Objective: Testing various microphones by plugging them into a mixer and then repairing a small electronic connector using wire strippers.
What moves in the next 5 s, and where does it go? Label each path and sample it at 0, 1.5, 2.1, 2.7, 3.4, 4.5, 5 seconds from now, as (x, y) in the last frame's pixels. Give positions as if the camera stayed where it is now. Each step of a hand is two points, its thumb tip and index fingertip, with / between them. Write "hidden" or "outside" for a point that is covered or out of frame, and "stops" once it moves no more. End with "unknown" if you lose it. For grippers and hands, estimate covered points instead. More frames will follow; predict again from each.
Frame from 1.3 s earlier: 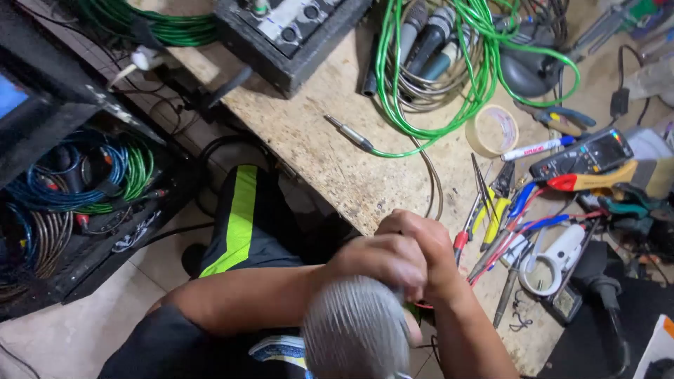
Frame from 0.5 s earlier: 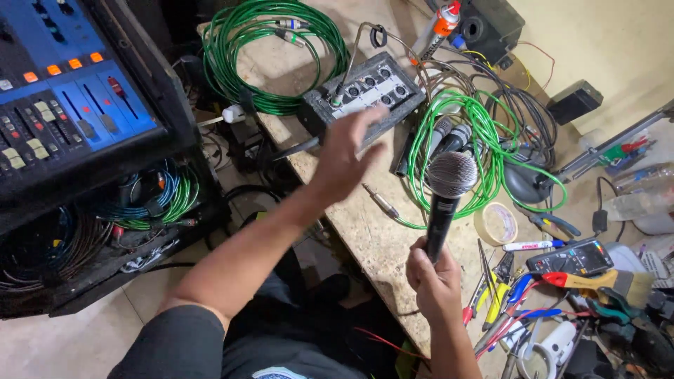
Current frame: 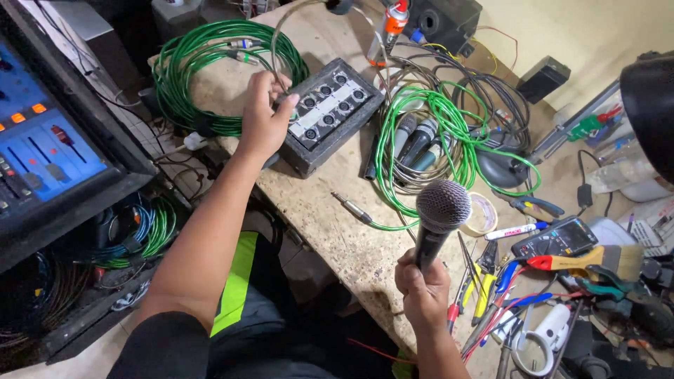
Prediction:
black microphone with silver grille: (434, 234) (447, 374) (455, 358) (451, 356) (447, 343) (361, 213) (466, 192)
left hand: (293, 95)/(286, 87) (305, 99)/(295, 102) (298, 110)/(283, 106) (297, 103)/(283, 98) (301, 108)/(288, 105) (303, 111)/(281, 111) (301, 112)/(283, 103)
right hand: (411, 270)/(401, 262) (419, 376)/(419, 320) (430, 359)/(429, 306) (426, 360)/(423, 304) (421, 347)/(421, 294) (374, 243)/(392, 252) (460, 234)/(449, 235)

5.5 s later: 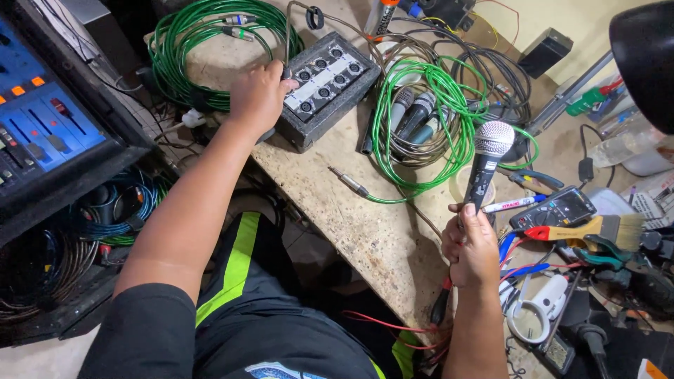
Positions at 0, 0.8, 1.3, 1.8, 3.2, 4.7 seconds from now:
black microphone with silver grille: (483, 171) (493, 172) (490, 175) (490, 173) (462, 153) (394, 186)
XLR cable plug with green ring: (286, 74) (256, 65) (284, 72) (287, 75) (295, 82) (295, 82)
left hand: (296, 83)/(276, 81) (248, 46)/(256, 63) (292, 75)/(293, 70) (295, 83)/(291, 73) (457, 121)/(467, 136) (516, 225)/(496, 252)
right hand: (471, 205)/(452, 210) (479, 208)/(459, 213) (476, 210)/(458, 215) (477, 209)/(459, 214) (457, 206)/(438, 213) (417, 234)/(430, 251)

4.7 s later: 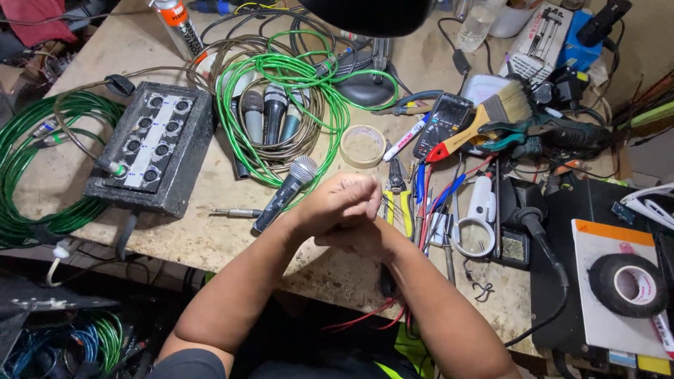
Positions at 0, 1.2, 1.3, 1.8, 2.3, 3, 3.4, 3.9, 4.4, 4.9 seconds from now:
XLR cable connector with red and black boot: hidden hidden hidden (348, 193) (344, 182) (380, 165) (375, 168) (376, 172) stops
left hand: (376, 180)/(378, 212) (393, 218)/(355, 241) (405, 204)/(366, 236) (338, 106)/(338, 156) (313, 109)/(333, 145) (363, 140)/(359, 128) (364, 145)/(360, 135) (365, 151)/(360, 139) (367, 153)/(355, 144) (369, 153)/(355, 144)
right hand: (315, 232)/(335, 240) (324, 213)/(339, 214) (328, 208)/(344, 211) (350, 183)/(340, 191) (335, 190)/(350, 177) (372, 167)/(391, 164) (360, 173)/(385, 160) (373, 168)/(382, 168) (368, 173)/(387, 162) (372, 175)/(384, 165)

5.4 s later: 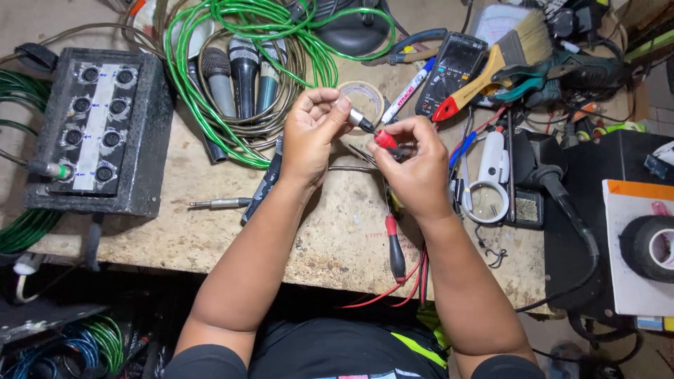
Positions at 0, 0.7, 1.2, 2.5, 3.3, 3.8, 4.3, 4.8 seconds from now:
XLR cable connector with red and black boot: (381, 138) (381, 147) (377, 147) (373, 148) (376, 143) (375, 146) (339, 175) (354, 154)
silver metal connector shell: (354, 116) (362, 127) (358, 124) (356, 115) (363, 125) (346, 107) (319, 117) (353, 148)
thin dark metal tweezers: (361, 155) (361, 155) (361, 155) (361, 155) (361, 155) (361, 155) (376, 139) (366, 153)
left hand: (345, 97)/(337, 93) (358, 112)/(347, 102) (351, 106)/(343, 97) (345, 101)/(359, 102) (354, 106)/(363, 120) (342, 97)/(354, 83) (365, 119)/(333, 128) (359, 149)/(349, 154)
right hand: (373, 145)/(386, 132) (367, 139)/(365, 138) (367, 141)/(362, 139) (361, 147)/(368, 140) (369, 143)/(373, 140) (398, 128)/(377, 128) (382, 149)/(383, 142) (373, 159)/(363, 153)

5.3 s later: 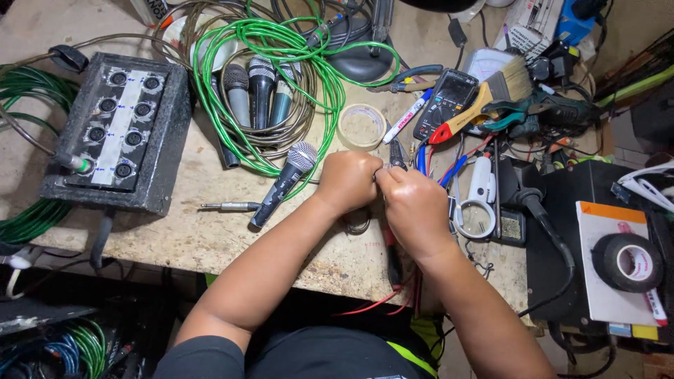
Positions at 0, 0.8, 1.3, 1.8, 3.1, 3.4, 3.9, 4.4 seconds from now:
XLR cable connector with red and black boot: (366, 163) (374, 154) (386, 152) (386, 148) (386, 150) (386, 150) (386, 154) (379, 153)
silver metal connector shell: (349, 143) (331, 113) hidden hidden hidden hidden hidden hidden
thin dark metal tweezers: (388, 162) (408, 156) (419, 152) (415, 148) (408, 150) stops
left hand: (372, 174)/(370, 182) (335, 109)/(338, 110) (363, 176)/(353, 151) (376, 134)/(374, 115) (387, 148)/(383, 129) (389, 151)/(386, 132) (388, 153)/(387, 134) (369, 126)/(369, 122)
right hand: (393, 183)/(386, 186) (378, 164)/(378, 151) (389, 156)/(391, 147) (389, 150)/(386, 145) (386, 151)/(384, 146) (387, 151)/(385, 147) (385, 150)/(384, 146) (379, 154)/(379, 150)

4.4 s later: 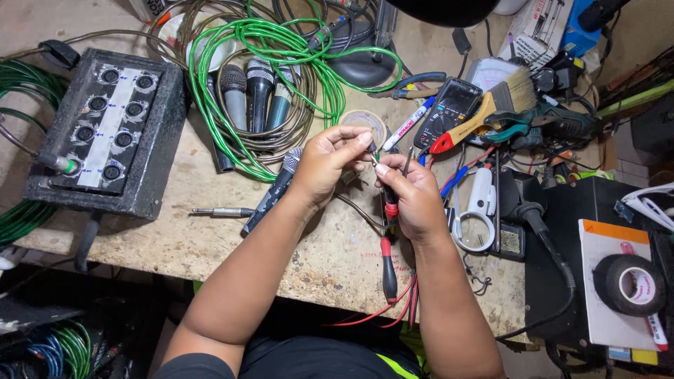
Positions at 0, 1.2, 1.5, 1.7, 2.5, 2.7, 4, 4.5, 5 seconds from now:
left hand: (368, 135)/(369, 131) (373, 144)/(376, 135) (374, 149)/(376, 140) (373, 149)/(376, 141) (371, 146)/(374, 139) (370, 148)/(375, 145) (368, 142)/(371, 139) stops

